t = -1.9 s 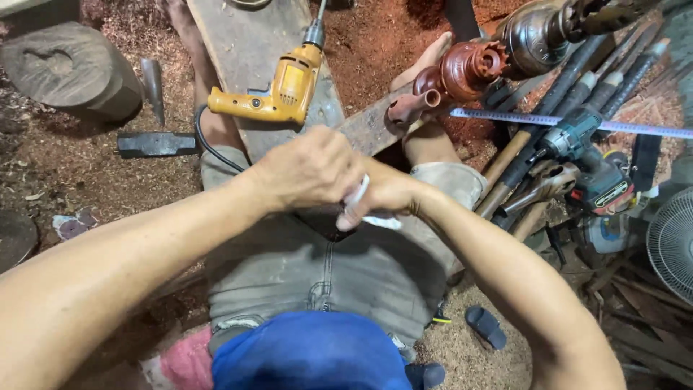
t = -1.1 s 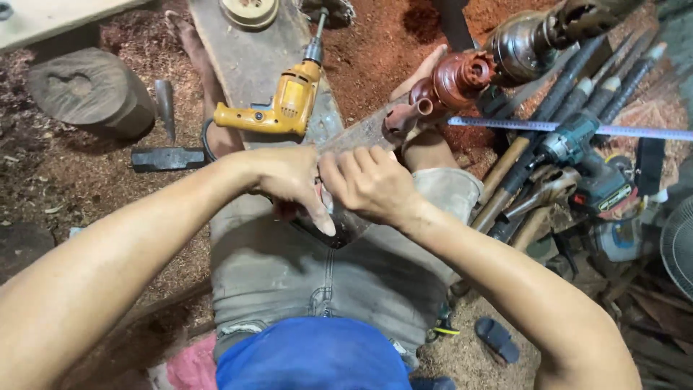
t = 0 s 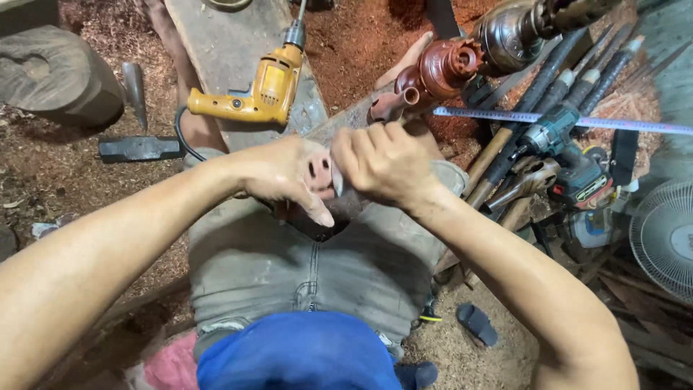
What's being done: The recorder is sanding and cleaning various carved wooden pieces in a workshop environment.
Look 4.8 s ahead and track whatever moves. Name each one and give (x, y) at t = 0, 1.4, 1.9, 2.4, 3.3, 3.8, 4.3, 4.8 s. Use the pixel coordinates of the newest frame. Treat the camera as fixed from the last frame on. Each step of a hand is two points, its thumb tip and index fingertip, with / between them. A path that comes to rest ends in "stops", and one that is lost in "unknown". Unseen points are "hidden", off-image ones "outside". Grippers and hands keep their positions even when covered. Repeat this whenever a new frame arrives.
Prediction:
dusty pink carved wooden piece: (323, 173) (320, 176) (376, 235) (385, 176) (386, 234) (398, 215) (389, 204) (376, 206)
sheet of sandpaper: (337, 179) (437, 210) (404, 219) (381, 190) (562, 150) (404, 211) (396, 216) (401, 205)
left hand: (323, 213)/(306, 181) (294, 159)/(301, 145) (338, 288)/(360, 276) (378, 197)/(366, 156) (383, 284)/(390, 250) (372, 228)/(385, 210) (377, 224)/(369, 201) (358, 219)/(366, 207)
right hand: (352, 152)/(356, 136) (401, 248)/(432, 160) (379, 207)/(376, 157) (373, 166)/(389, 147) (608, 129)/(588, 79) (399, 205)/(389, 180) (388, 198)/(381, 170) (384, 202)/(403, 168)

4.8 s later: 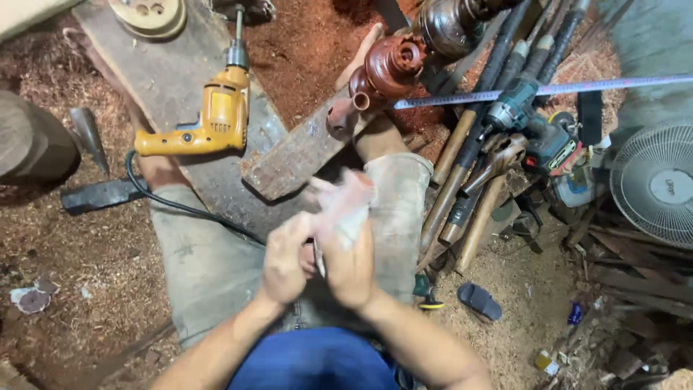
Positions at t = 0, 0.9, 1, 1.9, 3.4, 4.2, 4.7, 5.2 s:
dusty pink carved wooden piece: (330, 219) (323, 207) (336, 202) (342, 201) (333, 192) (318, 179) (315, 203) (321, 207)
sheet of sandpaper: (346, 217) (350, 183) (346, 213) (357, 206) (344, 168) (336, 191) (322, 160) (332, 148)
left hand: (312, 235)/(322, 221) (316, 224)/(318, 201) (310, 219)/(317, 196) (316, 218)/(317, 189) (306, 193)/(332, 188) (296, 207)/(314, 193) (288, 191)/(328, 209) (295, 197)/(308, 178)
right hand: (328, 216)/(344, 179) (371, 145)/(356, 122) (354, 175)/(335, 165) (348, 194)/(342, 167) (340, 171)/(316, 158) (319, 200)/(329, 158) (326, 161)/(303, 149) (324, 173)/(326, 154)

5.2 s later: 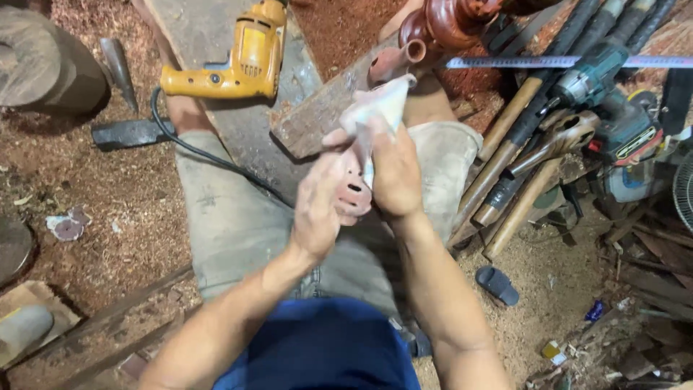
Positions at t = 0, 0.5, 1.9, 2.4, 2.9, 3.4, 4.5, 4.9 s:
dusty pink carved wooden piece: (355, 179) (334, 175) (299, 173) (312, 163) (297, 206) (288, 194) (313, 172) (309, 297)
sheet of sandpaper: (377, 114) (351, 116) (400, 186) (336, 201) (407, 167) (368, 215) (338, 179) (323, 281)
left hand: (329, 166)/(343, 145) (310, 154)/(348, 180) (254, 148)/(318, 150) (307, 168)/(323, 145) (270, 165)/(302, 118) (263, 162)/(293, 119) (285, 181)/(280, 169) (308, 352)/(343, 316)
right hand: (366, 144)/(367, 119) (343, 129)/(325, 113) (395, 202)/(387, 181) (318, 217)/(350, 160) (353, 171)/(351, 157) (360, 218)/(359, 194) (342, 157)/(338, 159) (317, 314)/(326, 279)

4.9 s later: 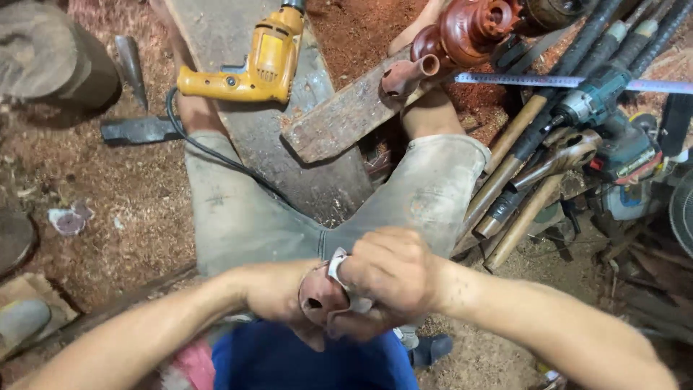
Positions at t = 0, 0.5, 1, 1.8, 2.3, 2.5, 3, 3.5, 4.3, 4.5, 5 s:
dusty pink carved wooden piece: (323, 295) (331, 180) (326, 189) (321, 189) (308, 253) (321, 216) (316, 172) (328, 178) (339, 200) (341, 199) (314, 203)
sheet of sandpaper: (342, 277) (362, 178) (359, 185) (356, 194) (417, 196) (394, 215) (339, 166) (344, 153) (466, 208) (375, 233) (643, 266)
left hand: (321, 349)/(355, 314) (299, 182)/(300, 164) (294, 186)/(291, 173) (292, 169)/(290, 157) (316, 227)/(302, 219) (320, 236)/(316, 189) (298, 186)/(296, 165) (318, 169)/(309, 153) (339, 182)/(335, 163) (355, 198)/(342, 175) (329, 207)/(316, 181)
right hand: (336, 310)/(346, 275) (363, 158)/(359, 167) (331, 232)/(331, 212) (359, 165)/(361, 188) (414, 201)/(419, 179) (391, 209)/(391, 184) (331, 169)/(350, 118) (342, 153)/(353, 107) (437, 229)/(478, 183) (354, 264)/(359, 221) (378, 172)/(372, 145)

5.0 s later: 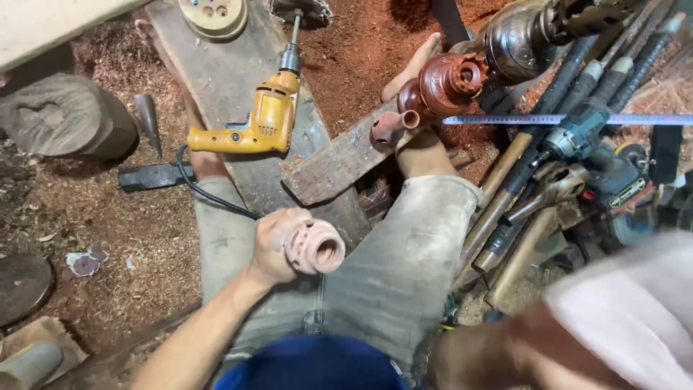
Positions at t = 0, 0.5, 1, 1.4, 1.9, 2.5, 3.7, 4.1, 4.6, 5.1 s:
dusty pink carved wooden piece: (311, 245) (306, 219) (340, 288) (326, 260) (330, 267) (329, 241) (317, 275) (319, 263) (318, 224) (342, 159)
reddish-brown carved wooden piece: (392, 127) (392, 127) (392, 127) (392, 127) (392, 127) (392, 127) (392, 127) (392, 127) (392, 127) (402, 115)
sheet of sandpaper: (623, 309) (466, 219) (368, 228) (356, 227) (333, 224) (397, 216) (358, 225) (353, 230) (345, 237) (340, 224)
left hand: (325, 249)/(311, 224) (310, 239)/(312, 195) (298, 277)/(360, 259) (288, 244)/(332, 226) (317, 245)/(332, 220) (290, 215)/(342, 231) (272, 245)/(342, 252) (274, 237)/(336, 237) (284, 211)/(333, 210) (339, 172)/(329, 152)
right hand: (369, 216)/(363, 190) (485, 217)/(470, 204) (371, 233)/(365, 224) (350, 231)/(350, 215) (339, 232)/(338, 219) (411, 202)/(402, 193) (358, 226)/(355, 222) (363, 260)/(358, 238) (367, 238)/(359, 224) (378, 115)/(413, 92)

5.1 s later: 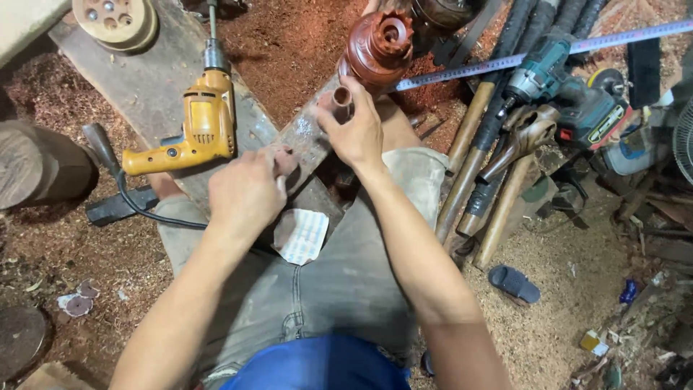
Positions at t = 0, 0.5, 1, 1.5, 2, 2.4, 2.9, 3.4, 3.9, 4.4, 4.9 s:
reddish-brown carved wooden piece: (336, 105) (399, 204) (344, 249) (335, 264) (312, 268) (275, 254) (308, 274) (301, 266) (260, 252) (190, 239) (177, 252)
sheet of sandpaper: (301, 235) (301, 235) (301, 235) (301, 235) (301, 235) (301, 235) (301, 235) (301, 235) (301, 235) (293, 237) (293, 301)
left hand: (281, 179)/(267, 160) (315, 203)/(280, 156) (362, 273)/(320, 217) (348, 283)/(304, 232) (338, 289)/(306, 238) (299, 270)/(301, 264) (274, 293)/(269, 268) (258, 283)/(255, 264) (230, 215)/(248, 214) (131, 196)/(167, 194) (108, 209)/(147, 198)
right hand: (314, 109)/(345, 77) (442, 180)/(424, 161) (362, 230)/(322, 217) (340, 245)/(332, 217) (375, 278)/(360, 269) (338, 297)/(307, 279) (356, 298)/(327, 290) (342, 290)/(330, 284) (275, 298)/(271, 292) (300, 263)/(303, 239) (302, 317)/(283, 297)

